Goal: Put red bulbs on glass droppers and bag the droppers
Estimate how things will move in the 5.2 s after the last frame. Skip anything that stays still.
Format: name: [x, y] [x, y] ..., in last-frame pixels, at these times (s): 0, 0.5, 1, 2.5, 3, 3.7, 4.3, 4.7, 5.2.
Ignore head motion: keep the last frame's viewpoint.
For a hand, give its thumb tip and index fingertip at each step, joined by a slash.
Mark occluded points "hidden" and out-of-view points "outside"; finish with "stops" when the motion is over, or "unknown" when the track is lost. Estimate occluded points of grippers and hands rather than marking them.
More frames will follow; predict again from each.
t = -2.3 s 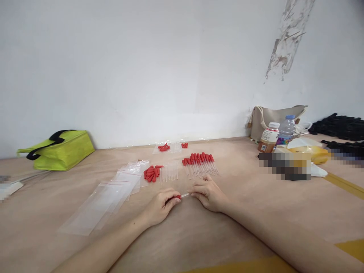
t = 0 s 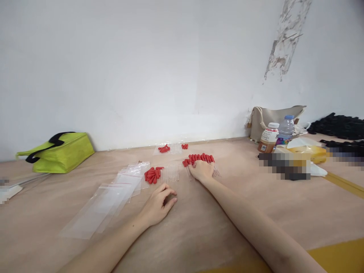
red rubber bulb: hidden [160, 168] [160, 168] [178, 197] [179, 202] [179, 203] [188, 160] [186, 163] hidden
clear glass dropper tube: hidden hidden hidden [190, 197] [190, 199] [188, 201] [192, 167] hidden hidden
left hand: [175, 199]/[177, 197] [175, 197]/[177, 196] [161, 160]/[161, 158] [182, 199]/[185, 200] [184, 203]/[185, 207] [184, 203]/[185, 206] [174, 199]/[177, 189] [175, 199]/[177, 195] [175, 199]/[177, 197]
right hand: [191, 164]/[195, 168] [180, 170]/[183, 171] [179, 171]/[181, 172] [198, 197]/[195, 199] [197, 198]/[195, 202] [193, 201]/[195, 205] [194, 165]/[193, 163] [190, 166]/[191, 165] [183, 169]/[184, 171]

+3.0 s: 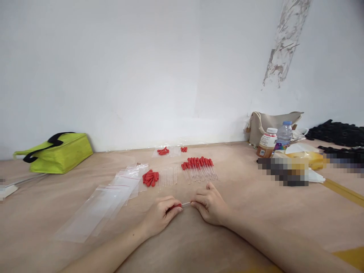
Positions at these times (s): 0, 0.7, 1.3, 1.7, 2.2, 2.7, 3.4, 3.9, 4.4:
red rubber bulb: [177, 206] [176, 207] [187, 163] [184, 166] hidden hidden hidden hidden hidden
clear glass dropper tube: [187, 203] [186, 205] [190, 170] hidden hidden hidden hidden hidden hidden
red rubber bulb: hidden hidden hidden hidden hidden hidden hidden [151, 174] [175, 195]
left hand: [181, 206]/[182, 211] [181, 207]/[182, 210] [172, 202]/[175, 193] [172, 203]/[175, 198] [173, 203]/[175, 201] [172, 201]/[174, 200] [155, 176]/[155, 172] [157, 173]/[154, 174] [177, 195]/[177, 192]
right hand: [195, 202]/[193, 206] [191, 205]/[192, 209] [192, 168]/[192, 166] [189, 170]/[189, 168] [181, 172]/[183, 174] [178, 174]/[179, 174] [204, 184]/[201, 183] [203, 185]/[200, 186] [203, 190]/[193, 185]

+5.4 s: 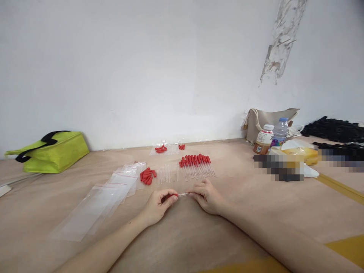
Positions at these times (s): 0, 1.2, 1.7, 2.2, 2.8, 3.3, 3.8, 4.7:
red rubber bulb: [174, 196] [173, 194] [180, 162] [178, 163] stops
clear glass dropper tube: [184, 194] [184, 196] [182, 169] [180, 169] hidden hidden [182, 173] [182, 173]
clear glass dropper tube: hidden hidden hidden hidden hidden hidden [197, 179] [188, 190]
left hand: [177, 197]/[179, 199] [172, 195]/[175, 188] [172, 197]/[173, 196] [172, 197]/[173, 196] [171, 197]/[172, 196] [154, 171]/[155, 173] unknown
right hand: [192, 193]/[186, 195] [190, 196]/[191, 199] [183, 169]/[183, 166] [180, 171]/[180, 169] [177, 171]/[179, 171] [177, 170]/[180, 171] [202, 180]/[204, 183] [197, 192]/[192, 193]

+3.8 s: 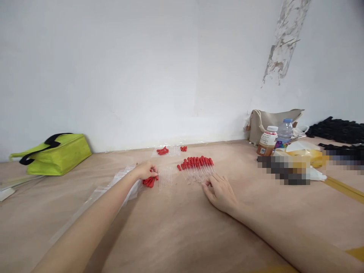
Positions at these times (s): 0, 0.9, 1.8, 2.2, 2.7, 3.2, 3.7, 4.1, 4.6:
red rubber bulb: hidden [175, 195] [178, 203] [176, 206] [177, 208] [184, 185] [182, 165] hidden hidden
clear glass dropper tube: [200, 182] [191, 194] [188, 201] [188, 204] [187, 206] [192, 192] hidden hidden hidden
right hand: [205, 184]/[207, 187] [200, 196]/[195, 197] [196, 199]/[189, 200] [198, 203]/[194, 207] [193, 205]/[193, 213] [195, 193]/[197, 198] [184, 171]/[186, 173] [180, 172]/[186, 173] [175, 173]/[180, 175]

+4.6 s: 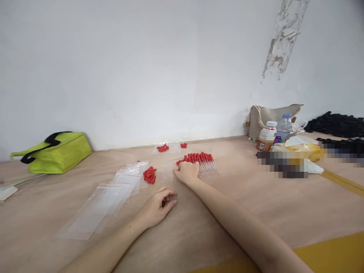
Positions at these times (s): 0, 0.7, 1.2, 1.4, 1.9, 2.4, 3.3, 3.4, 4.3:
red rubber bulb: hidden hidden hidden hidden [159, 169] [157, 165] [153, 168] [157, 176] [175, 189]
clear glass dropper tube: hidden hidden [199, 174] [199, 174] [199, 176] [198, 178] [200, 176] [198, 177] [187, 190]
left hand: [175, 200]/[177, 197] [157, 170]/[157, 167] [162, 167]/[162, 169] [164, 167]/[164, 169] [166, 169]/[165, 165] [163, 167]/[164, 163] [160, 164]/[162, 164] [164, 175]/[165, 175] [175, 189]/[174, 189]
right hand: [176, 169]/[180, 170] [180, 171]/[183, 173] [206, 177]/[208, 181] [205, 178]/[208, 181] [206, 181]/[208, 185] [205, 181]/[207, 184] [205, 178]/[205, 181] [204, 179]/[202, 179] [197, 191]/[193, 193]

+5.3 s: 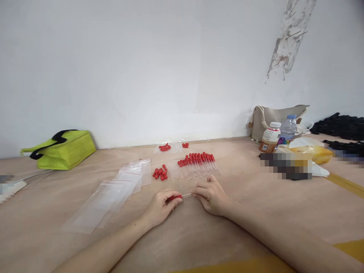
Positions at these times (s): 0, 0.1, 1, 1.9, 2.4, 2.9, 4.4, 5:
red rubber bulb: [176, 197] [176, 197] [184, 172] [180, 163] hidden hidden hidden hidden
clear glass dropper tube: [188, 195] [188, 195] [191, 179] hidden hidden hidden hidden hidden
red rubber bulb: [164, 168] [164, 168] [164, 168] [164, 168] [164, 168] hidden [177, 188] [176, 192]
clear glass dropper tube: hidden hidden hidden hidden [170, 174] [180, 185] [186, 187] [185, 191]
left hand: [182, 199]/[183, 200] [181, 199]/[183, 201] [173, 192]/[173, 176] [168, 183]/[168, 185] [164, 164]/[159, 167] unknown
right hand: [197, 193]/[193, 197] [197, 193]/[194, 197] [195, 184]/[198, 190] [175, 171]/[180, 174] [171, 177]/[175, 180] [185, 192]/[190, 195] [192, 188]/[188, 191] [193, 190]/[189, 193]

